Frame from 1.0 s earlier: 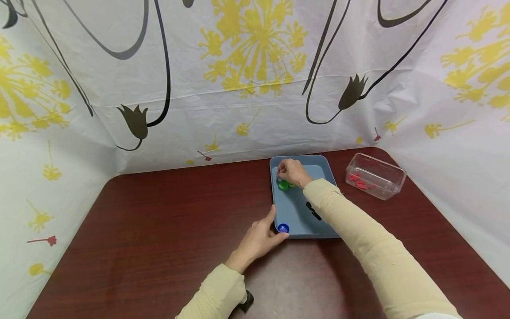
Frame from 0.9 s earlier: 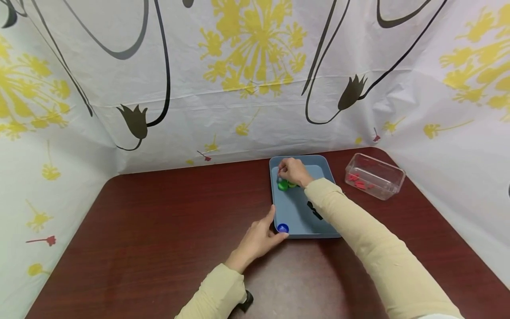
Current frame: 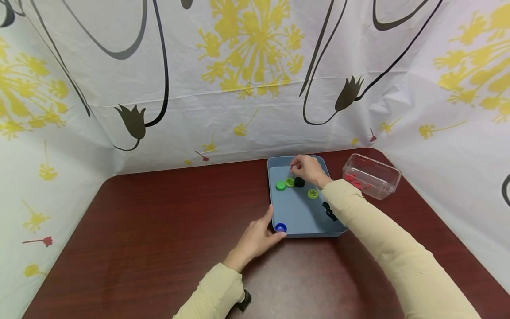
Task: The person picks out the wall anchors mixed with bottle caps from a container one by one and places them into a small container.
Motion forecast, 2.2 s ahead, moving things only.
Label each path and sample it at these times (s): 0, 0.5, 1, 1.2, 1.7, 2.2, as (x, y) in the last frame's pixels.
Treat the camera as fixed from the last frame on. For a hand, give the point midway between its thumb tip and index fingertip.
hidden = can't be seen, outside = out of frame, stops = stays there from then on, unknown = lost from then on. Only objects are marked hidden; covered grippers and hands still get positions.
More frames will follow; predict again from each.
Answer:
small red wall anchor: (292, 167) (307, 162) (319, 160) (325, 160) (341, 159) (354, 159)
right hand: (296, 169) (310, 164) (321, 162) (326, 162) (343, 162) (357, 163)

